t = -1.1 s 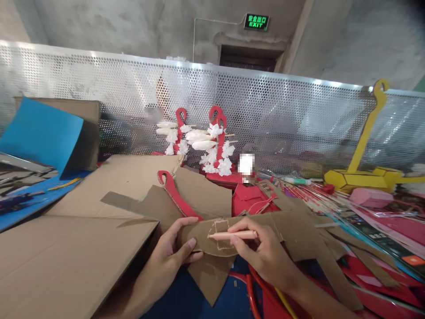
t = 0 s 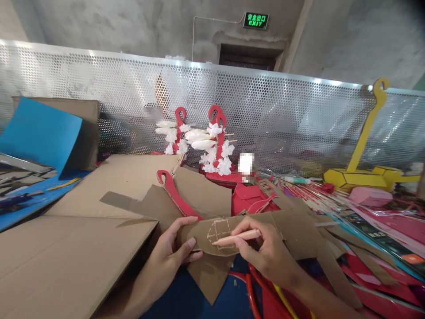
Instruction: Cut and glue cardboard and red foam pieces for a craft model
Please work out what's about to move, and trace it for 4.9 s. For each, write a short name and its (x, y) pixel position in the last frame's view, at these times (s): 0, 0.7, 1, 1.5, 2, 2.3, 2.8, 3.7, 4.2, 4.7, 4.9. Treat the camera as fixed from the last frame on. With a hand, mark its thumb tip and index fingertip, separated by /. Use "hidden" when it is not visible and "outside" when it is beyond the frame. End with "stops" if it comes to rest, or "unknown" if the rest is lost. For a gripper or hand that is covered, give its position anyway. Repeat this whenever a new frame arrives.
pink marking pen: (236, 237) (254, 215) (255, 217) (255, 219) (262, 221) (264, 222) (259, 229) (297, 196) (296, 210) (282, 209) (270, 217)
large notched cardboard piece: (292, 234) (294, 225) (294, 224) (294, 222) (296, 221) (297, 221) (295, 227) (292, 221) (292, 250) (228, 260) (206, 250)
left hand: (201, 237)/(199, 222) (200, 236)/(199, 222) (200, 236)/(199, 222) (200, 236)/(199, 222) (200, 237)/(198, 222) (200, 237)/(198, 222) (200, 236)/(198, 221) (196, 234)/(194, 218) (191, 205)/(183, 192) (212, 195)/(204, 188) (212, 194)/(208, 189)
right hand: (235, 241)/(236, 242) (251, 218)/(248, 219) (250, 218)/(251, 223) (249, 220)/(250, 222) (256, 222)/(258, 227) (256, 222)/(260, 231) (252, 229)/(244, 238) (281, 202)/(270, 196) (276, 221)/(277, 221) (267, 218)/(261, 227) (263, 229)/(260, 232)

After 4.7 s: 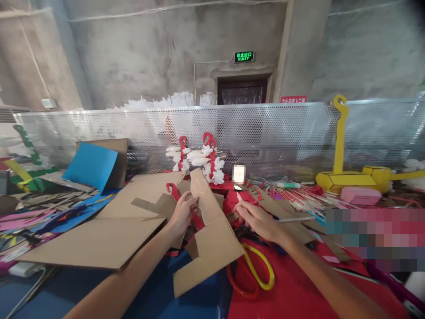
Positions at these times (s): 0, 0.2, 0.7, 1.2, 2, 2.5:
pink marking pen: (242, 201) (241, 210) (235, 202) (238, 200) (222, 220) (222, 220)
large notched cardboard piece: (212, 241) (199, 235) (201, 252) (193, 243) (205, 251) (206, 245)
scissors with red and yellow handles: (247, 261) (247, 261) (247, 261) (247, 261) (247, 254) (266, 239)
right hand: (237, 210)/(236, 218) (240, 221)/(241, 224) (238, 214)/(233, 210) (233, 207)/(232, 208) (238, 257)/(244, 255) (258, 241)/(260, 243)

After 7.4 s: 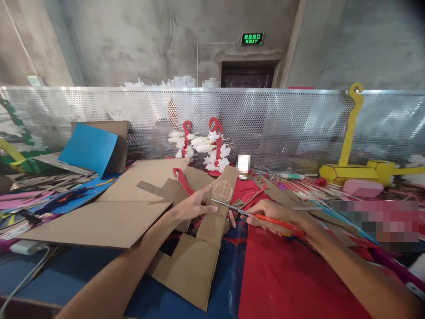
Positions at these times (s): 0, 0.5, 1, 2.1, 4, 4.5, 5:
large notched cardboard piece: (198, 254) (196, 259) (191, 255) (187, 257) stops
small cardboard piece with drawn hexagon: hidden hidden hidden (238, 207) (218, 186) stops
scissors with red and yellow handles: (259, 218) (257, 220) (255, 221) (277, 187) hidden (251, 211) (248, 212)
left hand: (221, 211)/(224, 184) (223, 212)/(227, 186) (218, 212)/(224, 189) (221, 211)/(227, 201) (211, 183)/(214, 178) (212, 180)/(212, 177) (215, 182)/(212, 180)
right hand: (245, 224)/(253, 231) (244, 223)/(246, 231) (234, 226)/(241, 232) (269, 179)/(264, 185) unknown

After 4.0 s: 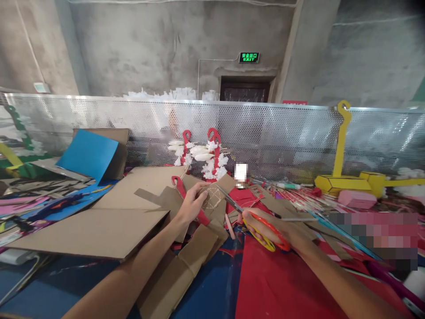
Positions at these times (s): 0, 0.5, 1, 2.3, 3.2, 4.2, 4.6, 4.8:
small cardboard piece with drawn hexagon: (216, 195) (213, 195) (214, 197) (223, 204) (207, 190) stops
scissors with red and yellow handles: hidden (247, 221) (245, 222) (247, 208) (251, 222) (249, 223) stops
left hand: (209, 192)/(212, 187) (210, 189)/(210, 186) (213, 191)/(210, 189) (229, 206)/(227, 198) (209, 189)/(204, 180) stops

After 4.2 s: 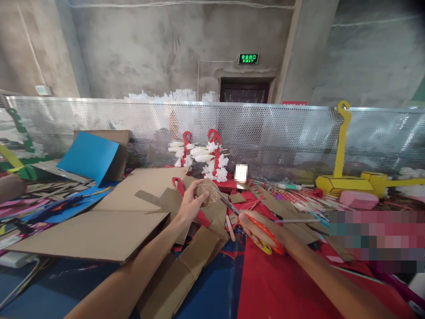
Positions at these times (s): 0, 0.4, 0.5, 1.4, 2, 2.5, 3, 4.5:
right hand: (237, 217)/(235, 210) (235, 219)/(233, 216) (234, 216)/(233, 221) (233, 215)/(234, 226) (234, 212)/(238, 235) (234, 211)/(239, 236) unknown

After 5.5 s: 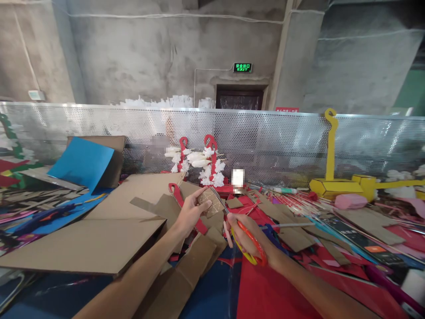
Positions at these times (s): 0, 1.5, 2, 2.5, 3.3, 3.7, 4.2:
scissors with red and yellow handles: (239, 230) hidden (247, 230) (248, 231) (246, 230) hidden hidden
left hand: (215, 201)/(211, 187) (214, 200)/(212, 197) (215, 200)/(213, 200) stops

